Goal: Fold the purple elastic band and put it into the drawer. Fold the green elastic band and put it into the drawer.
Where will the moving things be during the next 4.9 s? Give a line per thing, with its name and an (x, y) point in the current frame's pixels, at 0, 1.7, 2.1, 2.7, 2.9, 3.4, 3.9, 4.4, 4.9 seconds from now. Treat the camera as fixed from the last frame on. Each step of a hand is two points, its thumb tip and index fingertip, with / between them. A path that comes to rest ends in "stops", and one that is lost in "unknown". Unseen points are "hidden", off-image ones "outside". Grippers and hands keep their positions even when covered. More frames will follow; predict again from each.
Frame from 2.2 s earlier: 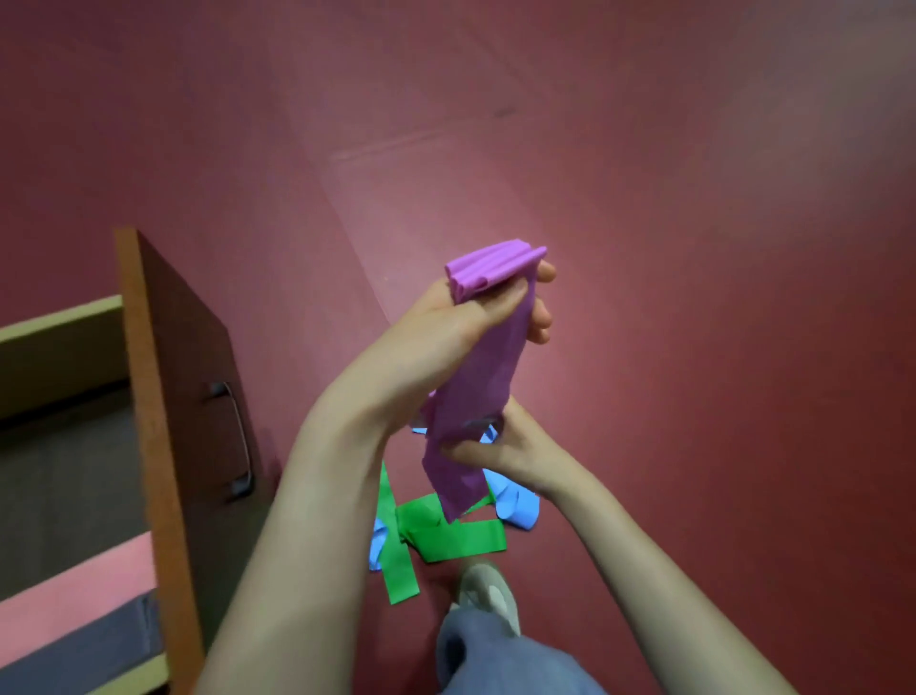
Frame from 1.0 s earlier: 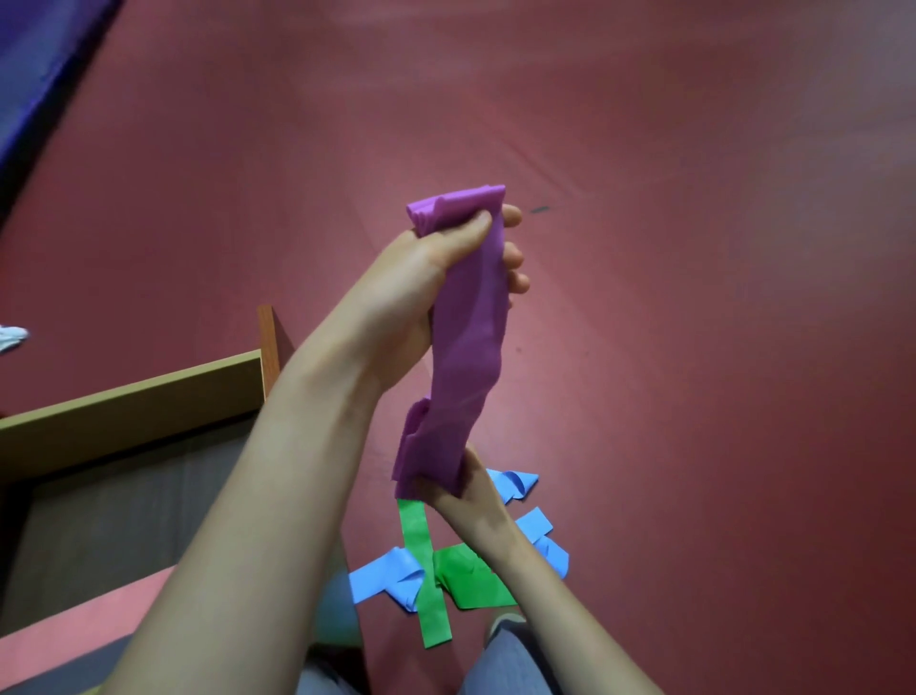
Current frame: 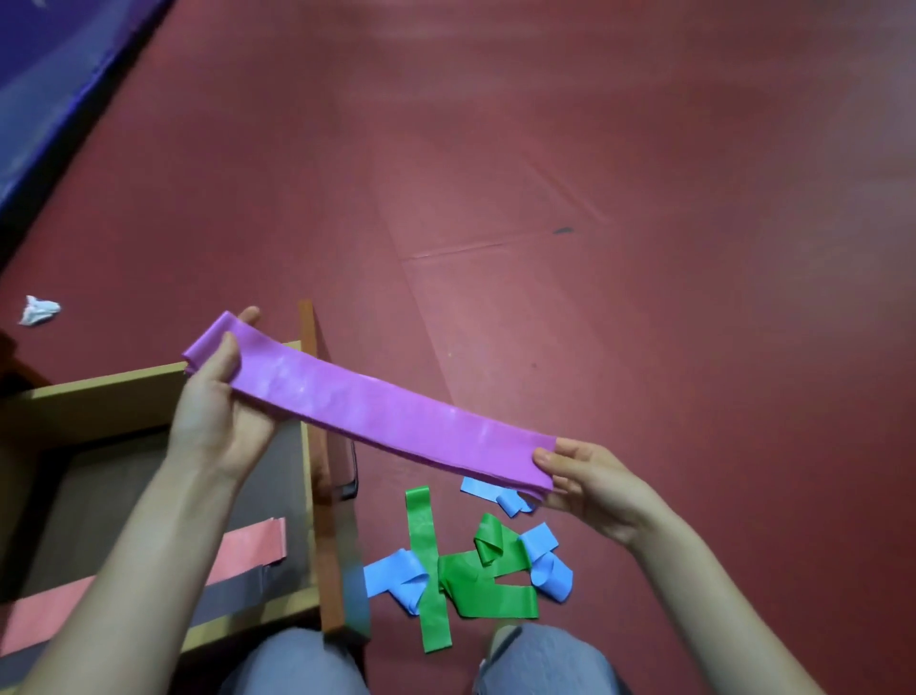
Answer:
purple elastic band: (379, 411) (159, 529) (156, 531) (128, 537) (128, 537) hidden hidden hidden hidden
green elastic band: (494, 600) (494, 600) (494, 600) (494, 600) (494, 600) (494, 600) (494, 600) (496, 599) (509, 582)
right hand: (528, 460)/(514, 453) (268, 479)/(270, 481) (244, 480)/(252, 452) (312, 435)/(291, 425) (431, 430)/(411, 419) (577, 478)/(562, 469) (544, 512)/(534, 501) (527, 589)/(527, 579) (518, 580)/(522, 585)

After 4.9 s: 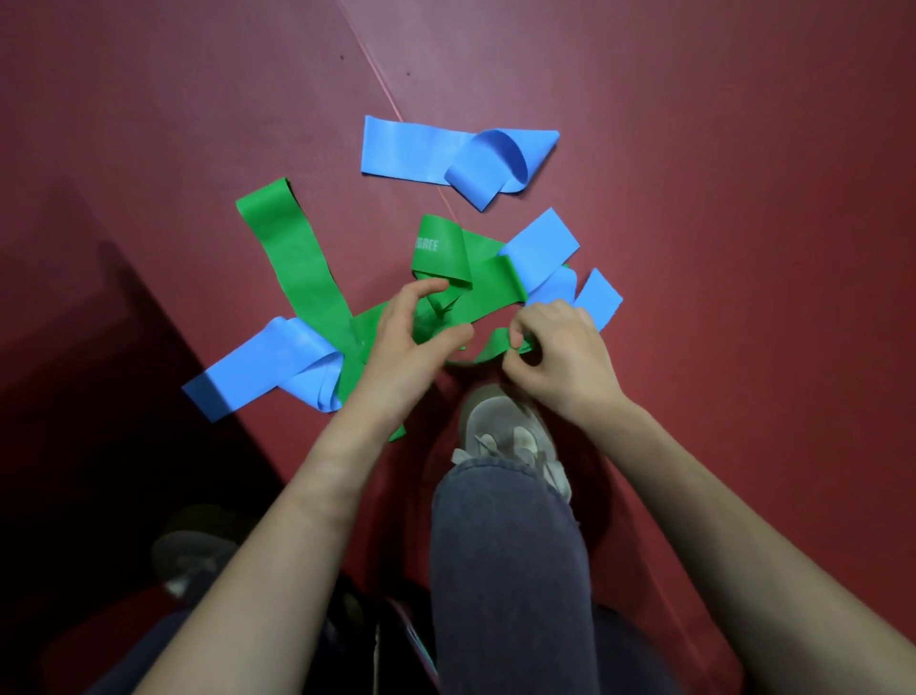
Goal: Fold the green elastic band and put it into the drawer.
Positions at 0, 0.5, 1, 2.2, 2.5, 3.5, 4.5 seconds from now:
green elastic band: (490, 348) (510, 305) (454, 284) (338, 208) (340, 211) (380, 221) (386, 243)
green elastic band: (315, 294) (315, 294) (315, 294) (358, 386) (352, 385) (346, 184) hidden
left hand: (484, 328)/(460, 286) (525, 366)/(555, 280) (519, 366)/(554, 317) (275, 118)/(364, 117) (290, 135)/(376, 129) (397, 141)/(473, 178) (392, 162)/(449, 186)
right hand: (507, 348)/(514, 348) (490, 288)/(441, 239) (428, 291)/(416, 199) (378, 434)/(364, 423) (389, 426)/(404, 427) (395, 148)/(348, 109) (389, 175)/(357, 29)

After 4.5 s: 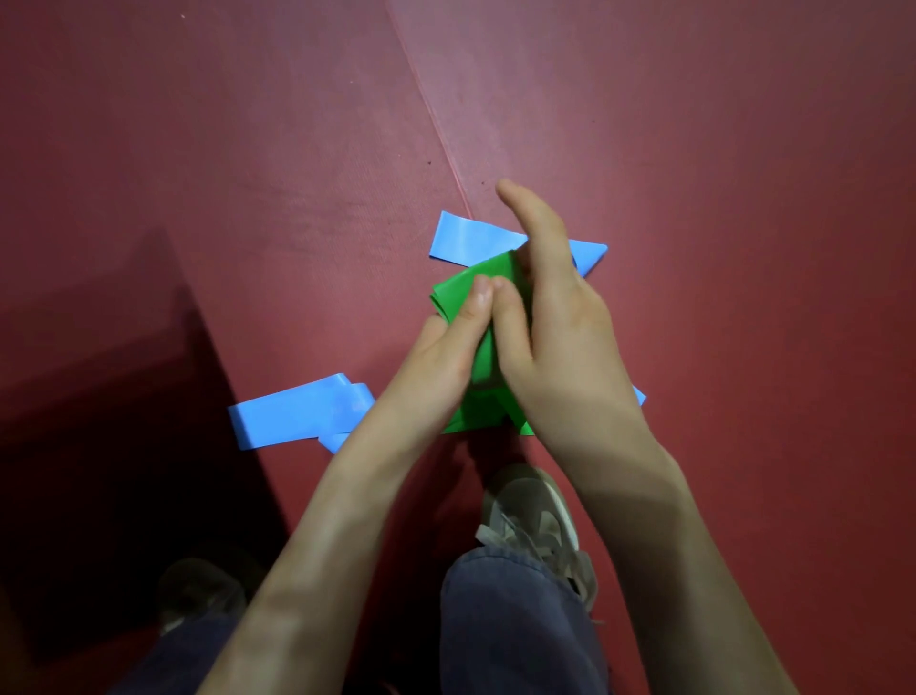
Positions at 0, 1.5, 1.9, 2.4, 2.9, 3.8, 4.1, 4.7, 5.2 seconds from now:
green elastic band: (479, 337) (438, 264) (440, 295) (436, 301) (433, 307) (462, 307) (469, 324) (484, 312) (429, 297)
green elastic band: (435, 404) (435, 404) (435, 404) (435, 404) (494, 387) (530, 350) (503, 321) hidden hidden
left hand: (498, 274)/(541, 298) (389, 162)/(498, 201) (414, 233)/(488, 260) (407, 233)/(478, 261) (401, 247)/(475, 268) (447, 265)/(506, 289) (445, 264)/(545, 300) (491, 270)/(539, 293) unknown
right hand: (495, 285)/(493, 177) (475, 395)/(497, 402) (528, 368)/(544, 347) (537, 374)/(552, 355) (534, 387)/(556, 353) (548, 349)/(525, 254) (502, 313)/(514, 221) (517, 294)/(539, 207) (447, 350)/(466, 253)

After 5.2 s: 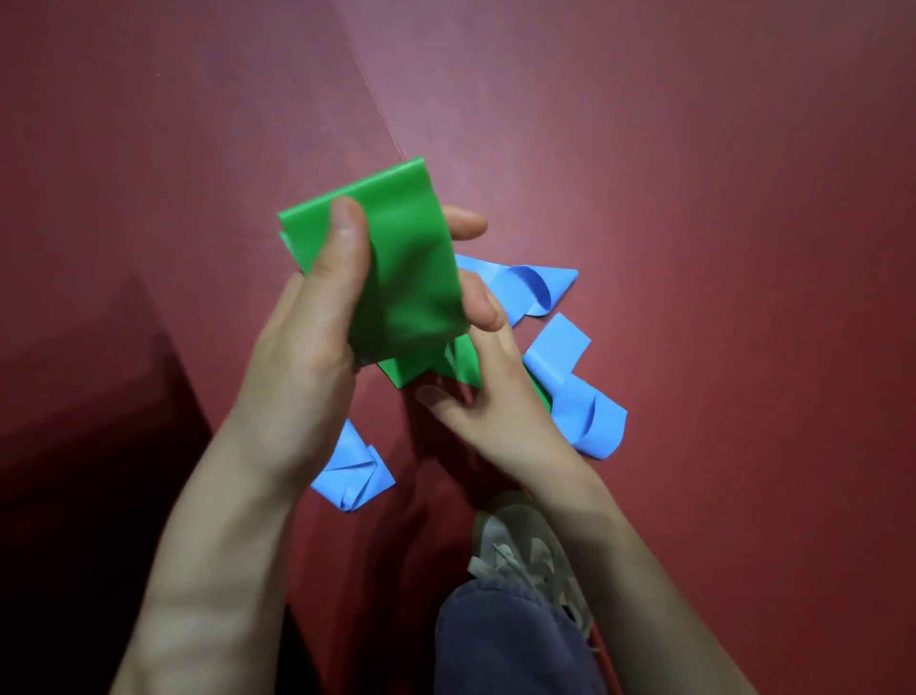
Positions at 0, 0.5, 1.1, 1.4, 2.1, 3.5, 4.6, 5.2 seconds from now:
green elastic band: (399, 337) (357, 326) (343, 329) (357, 324) (447, 353) (423, 353) (433, 380) (434, 351)
green elastic band: (461, 361) (461, 361) (479, 363) (488, 367) (538, 432) (557, 449) (440, 406) hidden
right hand: (423, 385)/(436, 289) (431, 423)/(425, 415) (578, 433)/(572, 409) (569, 407)/(574, 415) (544, 411)/(538, 405) (595, 406)/(579, 415) (432, 357)/(473, 320) (466, 461)/(457, 437)

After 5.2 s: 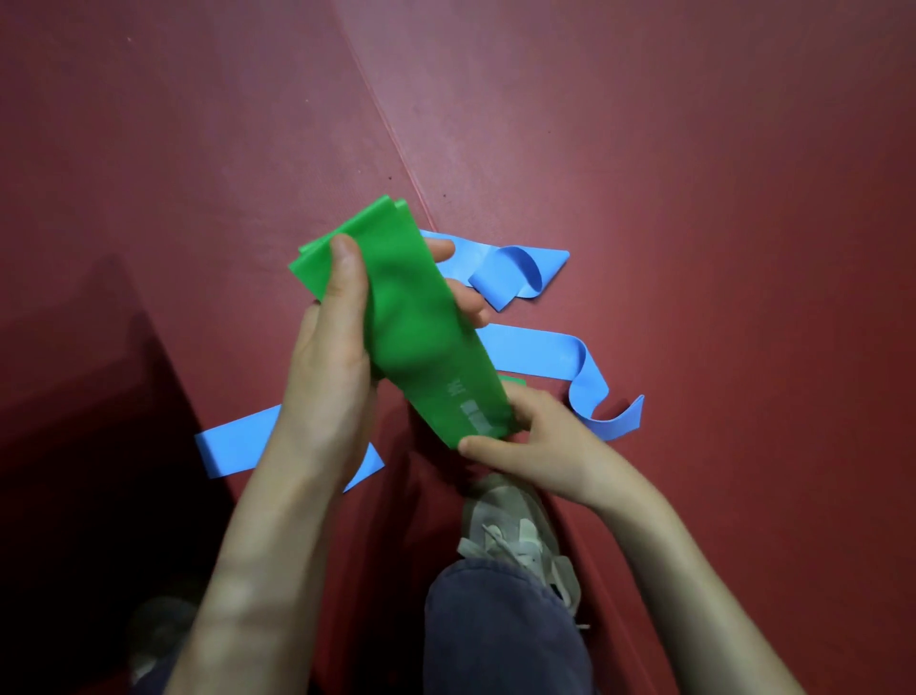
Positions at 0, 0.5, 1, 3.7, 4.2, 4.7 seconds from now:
green elastic band: (422, 330) (437, 298) (535, 198) outside outside hidden
left hand: (347, 236)/(458, 258) (396, 223)/(526, 262) unknown
right hand: (455, 442)/(446, 418) (431, 352)/(455, 326) (461, 336)/(454, 338) outside outside unknown

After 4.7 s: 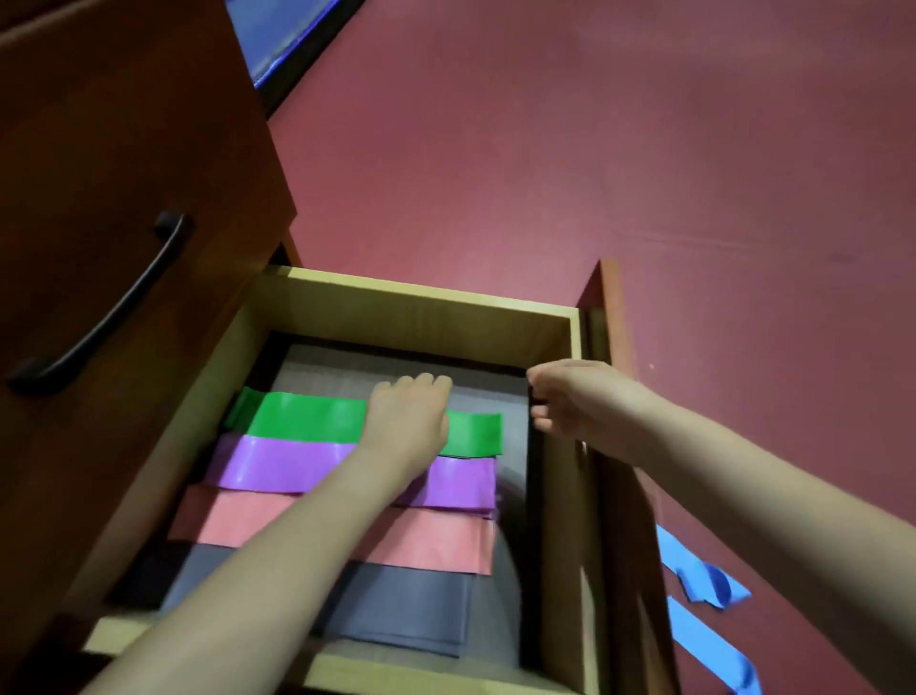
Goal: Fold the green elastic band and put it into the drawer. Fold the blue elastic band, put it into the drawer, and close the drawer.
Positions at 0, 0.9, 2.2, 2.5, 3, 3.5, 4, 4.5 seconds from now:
blue elastic band: outside outside outside outside (744, 658) (699, 624) (698, 607) (723, 602)
blue elastic band: (701, 573) (701, 573) (701, 573) (701, 573) (693, 564) (689, 564) (810, 623) (809, 620)
left hand: (431, 399)/(433, 386) (839, 622)/(883, 635) outside (822, 674)/(835, 680) unknown
right hand: (517, 379)/(513, 377) (850, 665)/(850, 666) outside/(863, 694) (796, 629)/(786, 593) (704, 600)/(701, 585) (687, 591)/(698, 586) (820, 638)/(826, 648) (813, 610)/(820, 600)

